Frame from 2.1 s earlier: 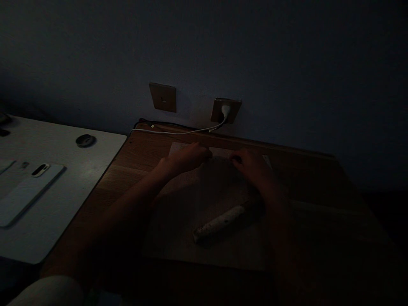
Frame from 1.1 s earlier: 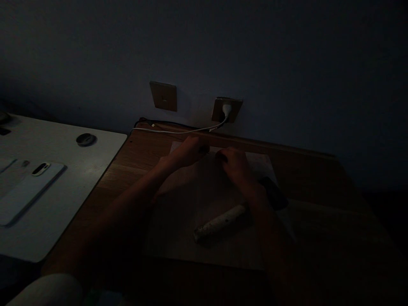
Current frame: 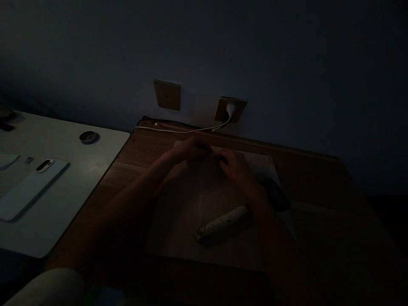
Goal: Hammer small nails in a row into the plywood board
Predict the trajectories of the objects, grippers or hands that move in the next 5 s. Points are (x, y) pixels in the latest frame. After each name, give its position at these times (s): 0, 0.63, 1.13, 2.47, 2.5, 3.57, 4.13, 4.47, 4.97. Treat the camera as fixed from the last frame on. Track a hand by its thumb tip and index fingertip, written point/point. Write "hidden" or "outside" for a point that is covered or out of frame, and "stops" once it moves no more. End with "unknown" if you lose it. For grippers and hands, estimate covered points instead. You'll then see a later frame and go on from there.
plywood board: (217, 201) (217, 201) (217, 201) (217, 201) (217, 201) (217, 201) (222, 204) (212, 207) (164, 198)
left hand: (206, 155)/(210, 155) (220, 148)/(222, 148) unknown
right hand: (220, 161)/(210, 158) (220, 148)/(215, 144) (213, 171)/(212, 162) (227, 162)/(220, 159) (226, 161)/(218, 158) (255, 144)/(250, 145) (290, 226)/(292, 221) (282, 231)/(281, 225) (227, 231)/(228, 218)

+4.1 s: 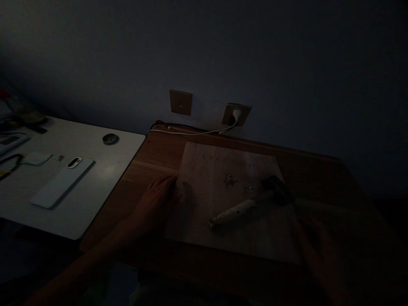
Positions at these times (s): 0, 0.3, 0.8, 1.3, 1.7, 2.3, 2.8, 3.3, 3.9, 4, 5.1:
black mallet with white handle: (251, 203) (251, 203) (251, 203) (251, 203) (251, 203) (251, 203) (291, 237) (315, 234) (314, 233) (314, 233) (314, 198)
plywood board: (231, 198) (223, 199) (181, 190) (178, 192) (215, 201) (244, 212) stops
left hand: (177, 193)/(178, 182) (176, 194)/(173, 180) (127, 175)/(124, 170) (129, 176)/(125, 172) (162, 193)/(164, 185) (197, 195)/(199, 194) (233, 189)/(236, 186) (233, 180)/(234, 174) (231, 180)/(238, 179) (249, 182)/(250, 184) (272, 176)/(278, 177)
right hand: (294, 218)/(297, 216) (287, 222)/(287, 219) (236, 222)/(236, 212) (230, 215)/(231, 210) (278, 220)/(279, 220) (299, 230)/(300, 228) (281, 222)/(276, 226) (296, 229)/(293, 230) (295, 223)/(290, 224) (296, 224)/(294, 223) (305, 191)/(304, 195)

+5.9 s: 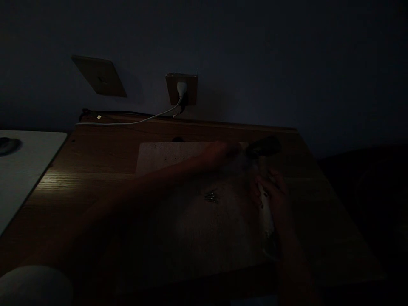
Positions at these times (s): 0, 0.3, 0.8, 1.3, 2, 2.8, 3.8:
black mallet with white handle: (265, 189) (262, 189) (261, 192) (259, 193) (261, 197) (261, 197) (261, 194)
small nail: (240, 150) (239, 151) (238, 150) (236, 151) (236, 154) (234, 157) (234, 157)
left hand: (232, 157)/(237, 156) (230, 158)/(239, 152) (231, 160)/(240, 149) (231, 158)/(240, 148) (223, 174)/(228, 174) (217, 178)/(221, 181) (221, 158)/(226, 159)

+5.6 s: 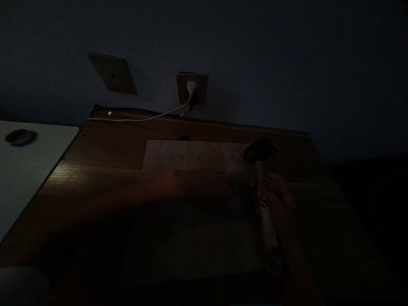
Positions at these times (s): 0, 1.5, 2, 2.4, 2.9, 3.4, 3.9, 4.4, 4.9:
black mallet with white handle: (263, 197) (248, 196) (242, 200) (242, 200) (248, 197) stops
small nail: hidden (223, 148) (221, 148) (221, 149) (220, 154) (220, 159) hidden hidden hidden
left hand: (216, 193)/(223, 196) (216, 160)/(227, 148) (218, 158)/(226, 145) (218, 158)/(228, 146) (212, 164)/(217, 159) (209, 185)/(212, 186) (204, 155)/(205, 159) (204, 155)/(204, 159) (208, 158)/(211, 160)
right hand: (254, 182)/(263, 175) (240, 181)/(247, 174) (233, 182)/(239, 175) (232, 182)/(239, 175) (238, 180)/(246, 173) (242, 181)/(250, 174) (242, 182)/(250, 175) (240, 182)/(247, 174) (237, 182)/(244, 174)

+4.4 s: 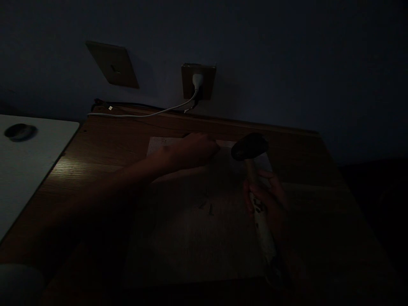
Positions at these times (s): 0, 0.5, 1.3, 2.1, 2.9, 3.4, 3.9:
black mallet with white handle: (256, 199) (254, 200) (240, 201) (239, 203) (239, 203) (249, 199) (248, 198)
small nail: (218, 148) (219, 151) (217, 150) hidden hidden hidden (214, 156)
left hand: (209, 153)/(209, 157) (213, 157)/(216, 159) (214, 159)/(222, 150) (215, 159)/(222, 150) (215, 160)/(224, 149) (212, 174)/(218, 176) (208, 196)/(216, 200)
right hand: (248, 183)/(255, 175) (245, 183)/(252, 175) (234, 184)/(234, 174) (232, 184)/(232, 170) (231, 184)/(233, 169) (242, 181)/(247, 164) (240, 181)/(245, 164)

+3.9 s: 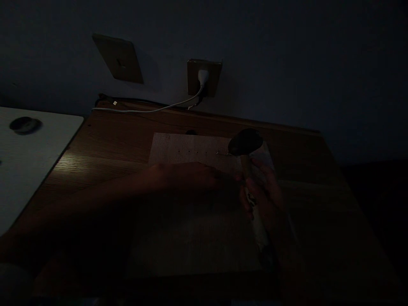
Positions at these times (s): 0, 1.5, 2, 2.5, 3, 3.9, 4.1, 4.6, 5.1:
black mallet with white handle: (251, 194) (238, 183) (239, 182) (236, 190) (233, 194) (243, 181) stops
left hand: (211, 192)/(218, 196) (203, 153)/(209, 148) (205, 154)/(212, 144) (205, 154)/(214, 140) (204, 153)/(215, 139) (208, 194)/(212, 192) (206, 192)/(210, 193) (194, 150)/(194, 154) (196, 151)/(200, 156)
right hand: (244, 177)/(249, 161) (224, 161)/(228, 170) (228, 160)/(228, 167) (222, 167)/(222, 170) (219, 171)/(219, 170) (234, 161)/(235, 170) (233, 163)/(233, 168) (232, 162)/(233, 164) (231, 162)/(231, 164)

